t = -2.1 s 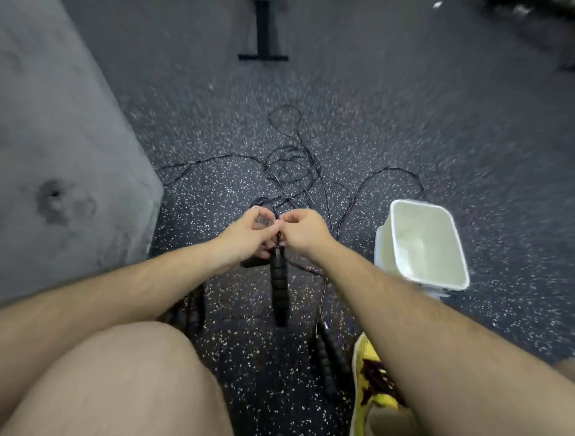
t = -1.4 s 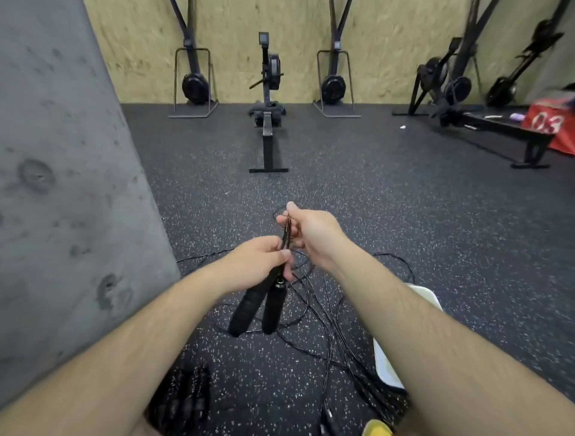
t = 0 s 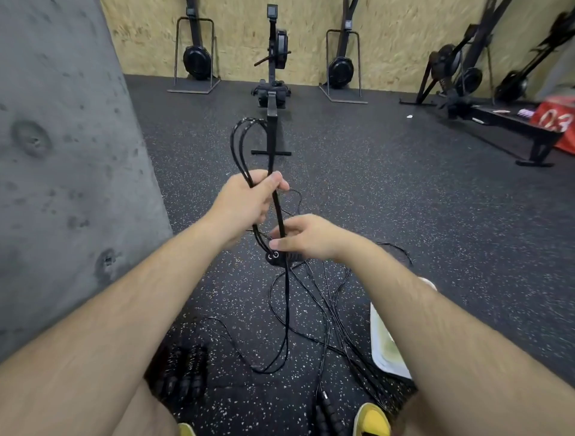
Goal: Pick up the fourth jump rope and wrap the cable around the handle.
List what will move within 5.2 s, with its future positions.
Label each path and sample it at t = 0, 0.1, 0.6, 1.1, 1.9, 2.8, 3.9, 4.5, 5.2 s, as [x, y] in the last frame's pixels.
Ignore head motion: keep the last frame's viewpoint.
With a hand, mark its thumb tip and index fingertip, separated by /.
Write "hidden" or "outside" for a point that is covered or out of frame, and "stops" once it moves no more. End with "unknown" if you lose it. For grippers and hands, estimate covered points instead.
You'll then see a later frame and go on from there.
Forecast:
black jump rope with foam handles: [280, 256] [279, 267] [229, 311] [270, 298] [266, 284] [286, 247] [276, 232] [282, 208] [286, 222]
left hand: [277, 174]/[286, 189] [272, 171]/[282, 178] [275, 198]/[281, 213] [274, 179]/[291, 186] [291, 227]/[296, 231] [266, 176]/[283, 183] [264, 177]/[269, 180] [285, 192]/[268, 178] [294, 255]/[277, 203]
right hand: [275, 245]/[274, 238] [271, 233]/[275, 244] [283, 228]/[277, 211] [301, 212]/[302, 213] [287, 179]/[284, 195] [273, 213]/[273, 198] [274, 203]/[274, 187] [275, 236]/[286, 188] [285, 251]/[294, 199]

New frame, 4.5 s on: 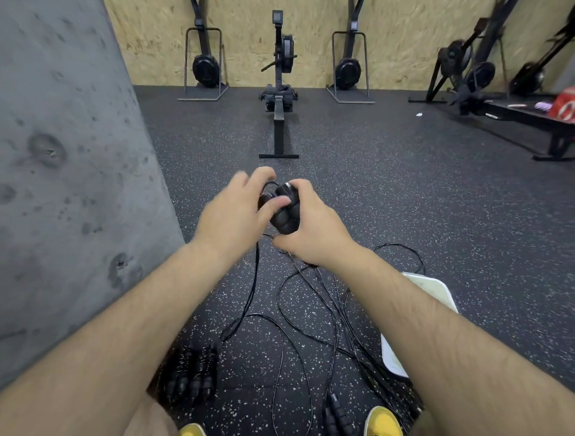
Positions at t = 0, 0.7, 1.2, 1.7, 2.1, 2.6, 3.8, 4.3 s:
black jump rope with foam handles: [282, 210] [287, 224] [287, 229] [282, 222] [287, 215] [264, 197] [257, 245] [258, 253]
left hand: [285, 194]/[268, 181] [295, 256]/[278, 205] [299, 256]/[281, 210] [290, 247]/[264, 211] [291, 239]/[276, 188] [265, 221]/[250, 166] [248, 260]/[242, 217] [247, 263]/[248, 223]
right hand: [276, 238]/[286, 191] [287, 253]/[295, 201] [282, 252]/[292, 220] [283, 243]/[289, 193] [286, 234]/[295, 174] [190, 258]/[203, 240] [269, 263]/[278, 235] [264, 283]/[278, 239]

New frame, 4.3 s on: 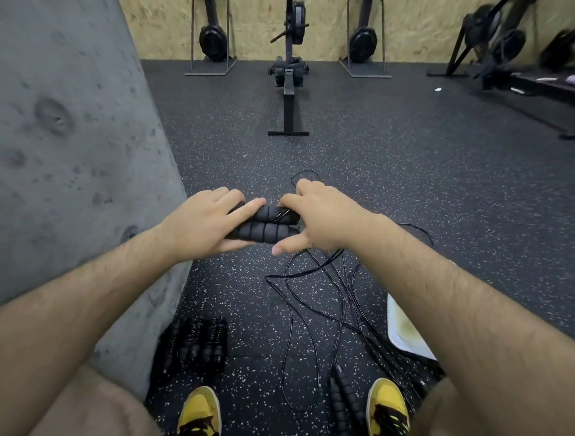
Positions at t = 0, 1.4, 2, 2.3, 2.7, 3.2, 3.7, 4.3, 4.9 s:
black jump rope with foam handles: [267, 224] [261, 212] [257, 222] [266, 232] [267, 220] [265, 221] [289, 229] [259, 213] [286, 217]
left hand: [255, 234]/[256, 194] [266, 227]/[250, 179] [258, 236]/[268, 196] [267, 249]/[281, 206] [261, 235]/[280, 187] [262, 236]/[278, 195] [289, 249]/[282, 207] [259, 228]/[260, 189] [283, 237]/[275, 195]
right hand: [272, 253]/[287, 210] [291, 186]/[278, 187] [283, 212]/[289, 216] [289, 202]/[285, 204] [289, 224]/[278, 228] [283, 225]/[292, 229] [298, 194]/[295, 197] [274, 218]/[281, 220] [290, 211]/[281, 212]

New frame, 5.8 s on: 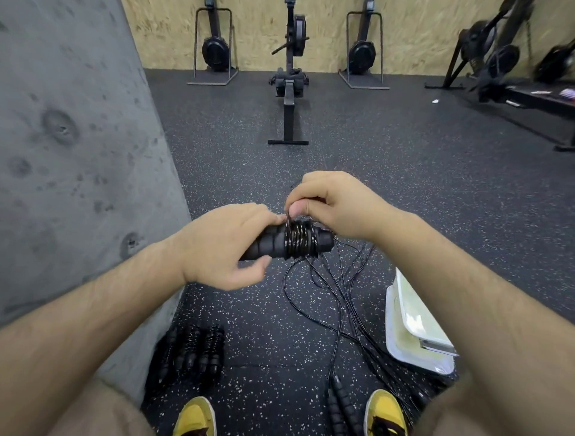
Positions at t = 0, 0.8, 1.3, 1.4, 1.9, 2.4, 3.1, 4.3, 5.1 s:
black jump rope with foam handles: [286, 241] [262, 210] [323, 242] [306, 215] [264, 209] [297, 242] [267, 198] [307, 240] [285, 167]
left hand: [267, 258]/[277, 226] [256, 230]/[261, 205] [304, 262]/[305, 232] [294, 235]/[291, 204] [256, 225]/[253, 214] [279, 252]/[271, 231] [264, 213]/[254, 198] [291, 228]/[274, 229] [264, 153]/[268, 158]
right hand: [287, 205]/[286, 208] [272, 229]/[279, 235] [290, 195]/[294, 212] [296, 215]/[293, 218] [262, 232]/[266, 233] [284, 205]/[287, 209] [252, 238]/[259, 235] [281, 192]/[281, 196] [303, 177]/[305, 171]

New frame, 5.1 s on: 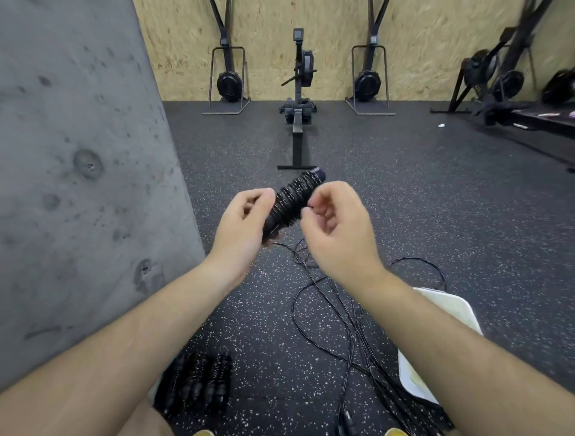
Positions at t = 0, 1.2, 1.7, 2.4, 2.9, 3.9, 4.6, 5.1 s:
black jump rope with foam handles: [290, 201] [265, 189] [262, 182] [265, 189] [269, 185] [274, 178] [279, 180] [285, 179]
left hand: [271, 189]/[275, 192] [260, 189]/[264, 176] [258, 189]/[250, 159] [260, 190]/[253, 164] [263, 187]/[256, 160] [269, 181]/[264, 151] [281, 196]/[269, 154] [286, 204]/[280, 153]
right hand: [307, 212]/[309, 206] [298, 188]/[294, 175] [291, 208]/[290, 215] [277, 212]/[278, 204] [283, 206]/[280, 181] [290, 203]/[291, 200] [300, 199]/[293, 193] [304, 199]/[295, 195]

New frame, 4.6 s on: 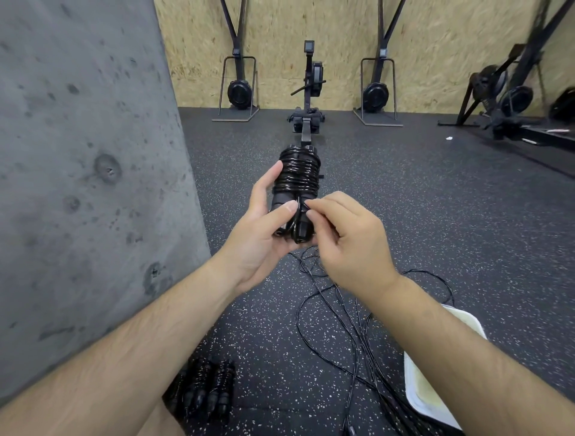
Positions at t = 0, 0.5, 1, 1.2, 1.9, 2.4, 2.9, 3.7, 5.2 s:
black jump rope with foam handles: [296, 191] [302, 190] [306, 196] [304, 196] [305, 194] [298, 193] [304, 201] [301, 247] [267, 213]
left hand: [297, 206]/[286, 165] [303, 215]/[298, 164] [306, 223]/[300, 168] [308, 225]/[299, 171] [311, 224]/[302, 168] [302, 224]/[297, 168] [299, 230]/[305, 179] [303, 241]/[331, 209] [262, 220]/[266, 202]
right hand: [317, 210]/[310, 204] [321, 210]/[312, 206] [323, 217]/[315, 211] [320, 221]/[312, 214] [320, 220]/[316, 215] [307, 213]/[299, 201] [307, 226]/[311, 228] [311, 245]/[314, 242] [266, 219]/[267, 196]

